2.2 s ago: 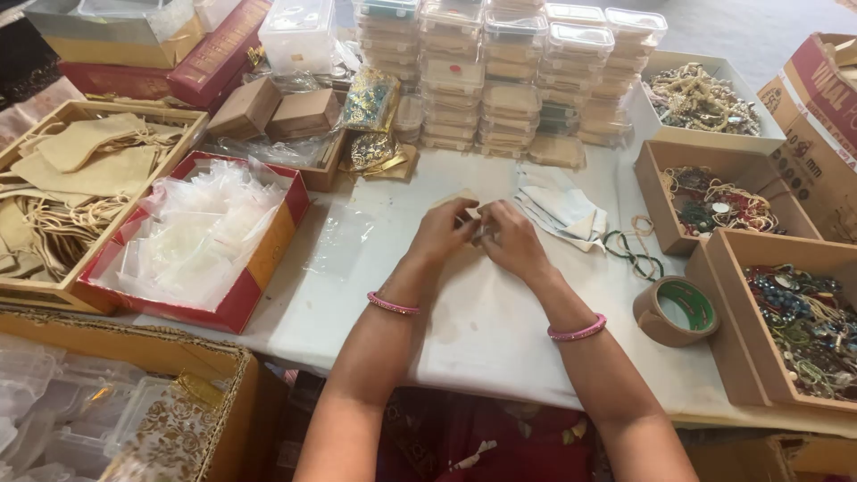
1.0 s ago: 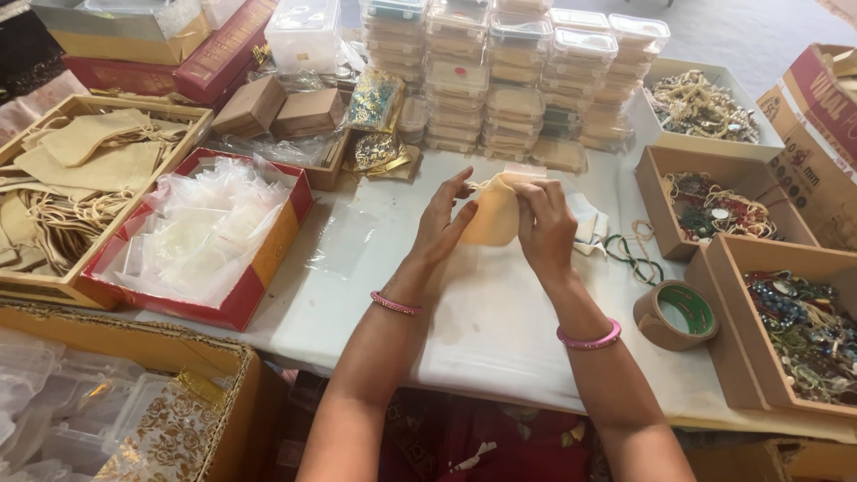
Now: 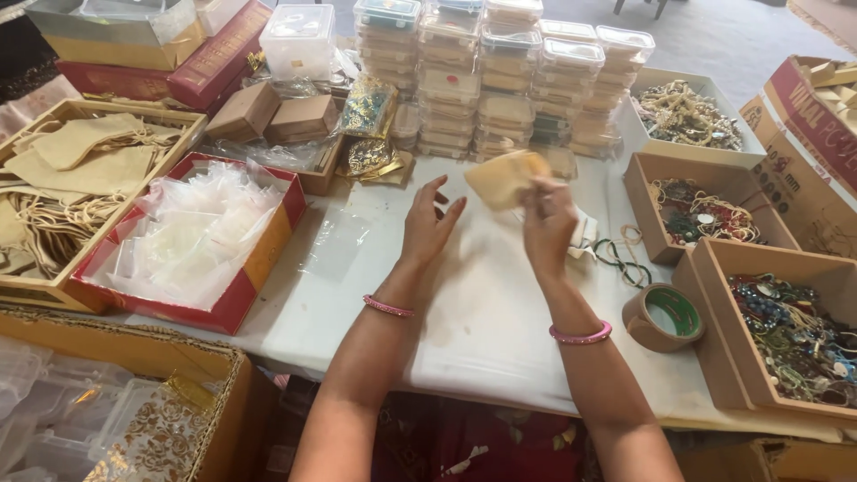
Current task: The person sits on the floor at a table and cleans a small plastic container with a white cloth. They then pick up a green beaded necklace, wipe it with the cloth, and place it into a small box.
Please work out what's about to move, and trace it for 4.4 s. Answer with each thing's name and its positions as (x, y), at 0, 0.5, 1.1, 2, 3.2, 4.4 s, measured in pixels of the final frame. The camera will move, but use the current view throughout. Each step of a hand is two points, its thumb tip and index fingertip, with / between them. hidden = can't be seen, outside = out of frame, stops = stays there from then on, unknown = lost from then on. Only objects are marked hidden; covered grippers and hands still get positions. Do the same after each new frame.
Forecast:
beige drawstring pouch: (506, 179) (471, 210) (474, 205) (480, 221) (480, 208) (477, 224)
white cloth: (584, 232) (542, 202) (516, 200) (504, 192) (557, 216) (557, 216)
left hand: (464, 201)/(444, 176) (462, 224)/(427, 185) (459, 213)/(454, 212) (457, 218)/(466, 218) (452, 213)/(457, 210) (462, 252)/(463, 248)
right hand: (528, 188)/(532, 182) (542, 225)/(547, 205) (531, 216)/(523, 201) (526, 214)/(513, 193) (512, 219)/(508, 220) (497, 253)/(489, 248)

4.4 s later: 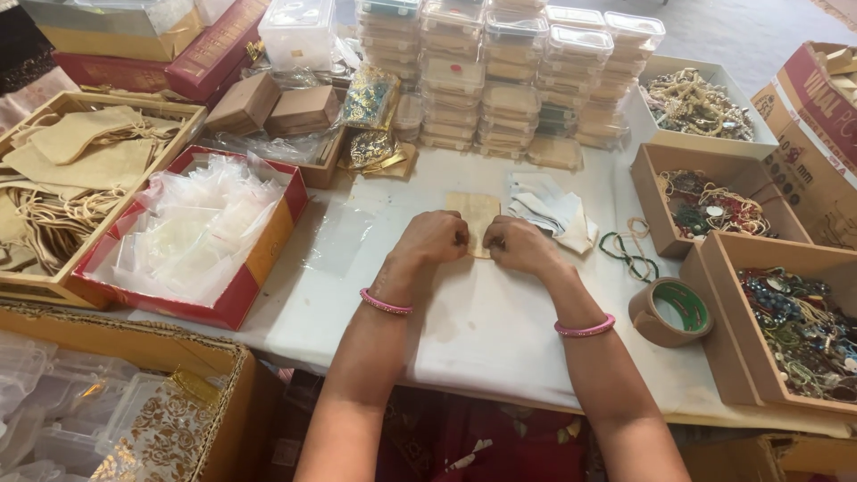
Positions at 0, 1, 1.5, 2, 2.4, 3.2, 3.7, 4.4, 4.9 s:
beige drawstring pouch: (475, 220) (474, 218) (474, 218) (475, 213) (481, 243) (482, 245) (481, 238) (476, 233) (466, 224)
left hand: (460, 248)/(461, 244) (458, 242)/(468, 229) (458, 241)/(464, 234) (464, 240)/(465, 233) (468, 237)/(468, 229) (472, 232)/(468, 222) (470, 225)/(467, 215) (472, 226)/(465, 216) (457, 213)/(449, 206)
right hand: (496, 249)/(487, 244) (486, 242)/(483, 235) (484, 245)/(478, 241) (476, 247)/(474, 246) (484, 229)/(479, 229) (486, 232)/(487, 222) (487, 233)/(486, 219) (514, 223)/(519, 211) (544, 224)/(529, 212)

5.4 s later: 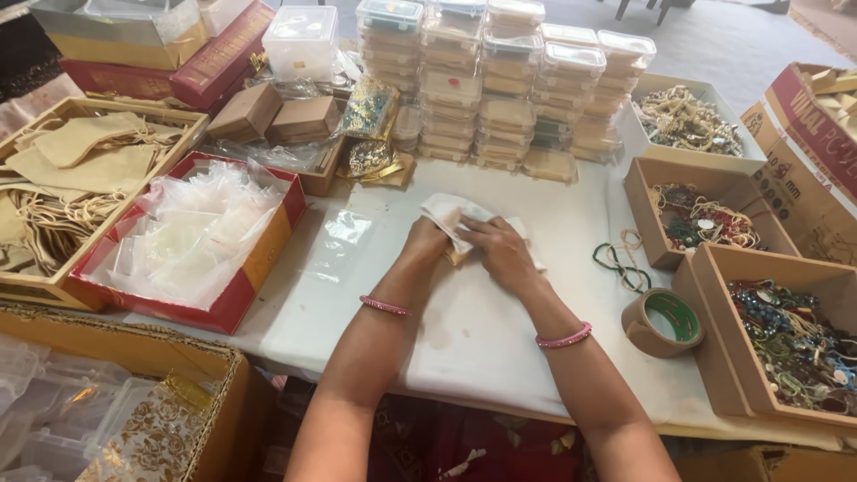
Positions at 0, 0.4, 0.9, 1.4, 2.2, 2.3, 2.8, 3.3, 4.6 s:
beige drawstring pouch: (457, 254) (463, 248) (459, 214) (463, 223) (462, 222) (460, 220) (468, 224) (471, 231) (478, 238)
white cloth: (458, 217) (459, 214) (509, 236) (482, 234) (485, 231) (475, 233) (497, 225) (504, 222) (520, 206)
left hand: (456, 220)/(457, 212) (457, 225)/(460, 212) (444, 201)/(450, 196) (462, 203)/(464, 204) (461, 202)/(457, 206) (457, 201)/(454, 205) (467, 202)/(468, 206) (473, 211)/(473, 223) (481, 216)/(466, 205)
right hand: (484, 248)/(456, 228) (495, 236)/(472, 219) (486, 242)/(475, 234) (475, 240)/(466, 223) (466, 248)/(475, 234) (457, 264)/(460, 251) (485, 233)/(491, 228) (487, 234)/(493, 225) (483, 227)/(486, 211)

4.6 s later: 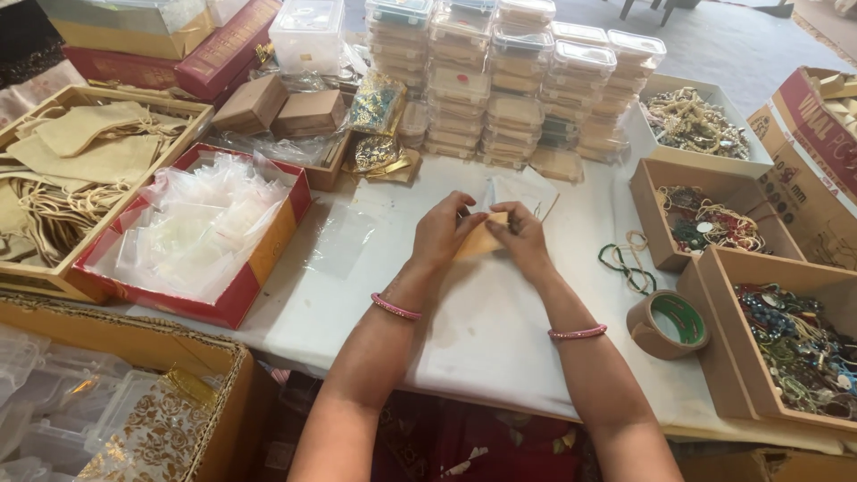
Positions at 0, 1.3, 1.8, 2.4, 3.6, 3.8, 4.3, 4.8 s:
beige drawstring pouch: (481, 237) (441, 277) (445, 282) (440, 288) (610, 247) stops
white cloth: (520, 201) (520, 201) (520, 201) (520, 201) (533, 201) (531, 194) (486, 215) (518, 205)
small clear plastic container: hidden outside outside (4, 476) (475, 213) (466, 213) (480, 231) (491, 233)
left hand: (484, 215)/(470, 204) (388, 251)/(381, 222) outside (73, 469)/outside (480, 235)/(468, 205) (459, 233)/(445, 187) (485, 264)/(469, 182) (485, 264)/(477, 183)
right hand: (486, 226)/(489, 210) (484, 239)/(486, 228) (482, 238)/(486, 228) (479, 238)/(484, 228) (541, 222)/(546, 205) (550, 219)/(543, 204) (492, 242)/(481, 230) (510, 230)/(510, 222)

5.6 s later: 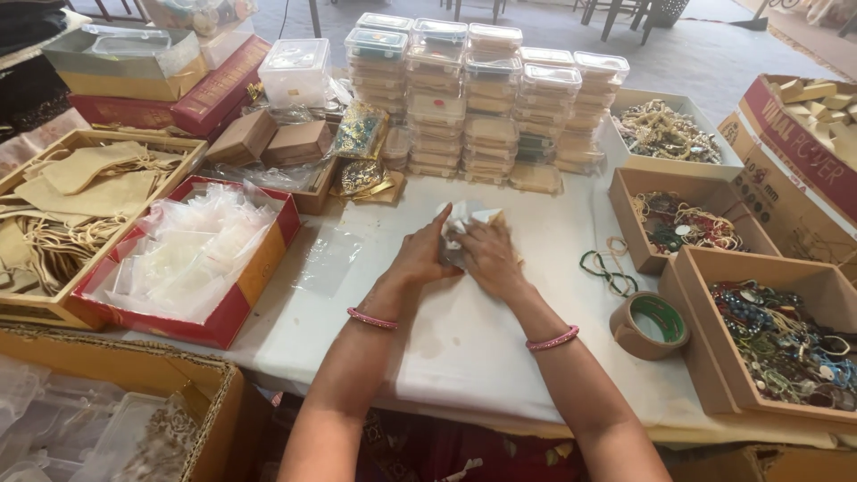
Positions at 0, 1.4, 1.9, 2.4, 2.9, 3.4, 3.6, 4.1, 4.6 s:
white cloth: (469, 221) (485, 189) (464, 214) (519, 197) (494, 199) (474, 198) (477, 194) (457, 205) (501, 198)
small clear plastic container: (453, 245) (469, 242) (444, 211) (487, 233) (471, 226) (451, 223) (448, 214) (437, 232) (463, 233)
left hand: (460, 275)/(449, 202) (456, 212)/(472, 202) (447, 206)/(433, 192) (467, 231)/(467, 217) (471, 239)/(461, 200) (435, 201)/(468, 198) (434, 202)/(465, 186) (414, 200)/(457, 198) (426, 203)/(464, 195)
right hand: (469, 251)/(455, 232) (473, 234)/(482, 199) (463, 241)/(473, 225) (519, 208)/(527, 201) (480, 234)/(479, 208) (457, 246)/(457, 215) (455, 240)/(463, 207) (446, 257)/(432, 233) (485, 237)/(474, 224)

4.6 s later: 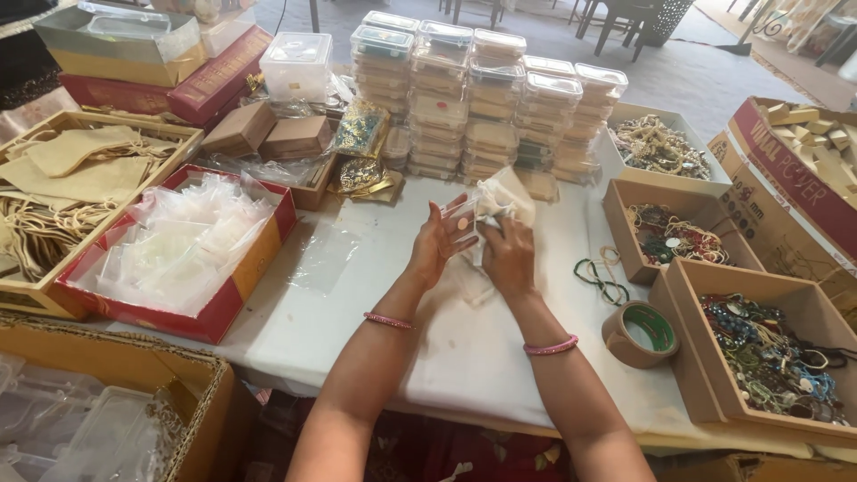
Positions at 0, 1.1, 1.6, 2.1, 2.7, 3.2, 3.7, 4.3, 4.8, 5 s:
white cloth: (503, 201) (468, 233) (491, 209) (485, 209) (458, 223) (464, 213) (476, 220) (459, 215) (473, 218) (519, 203)
small clear plastic container: (465, 233) (446, 221) (463, 224) (459, 230) (441, 213) (449, 206) (455, 212) (442, 228) (455, 234) (474, 234)
right hand: (486, 238)/(475, 225) (450, 269)/(442, 249) (482, 236)/(476, 211) (474, 239)/(469, 211) (446, 259)/(436, 241) (440, 260)/(437, 227) (458, 248)/(465, 221) (447, 255)/(442, 225) (474, 247)/(463, 237) (498, 224)/(502, 210)

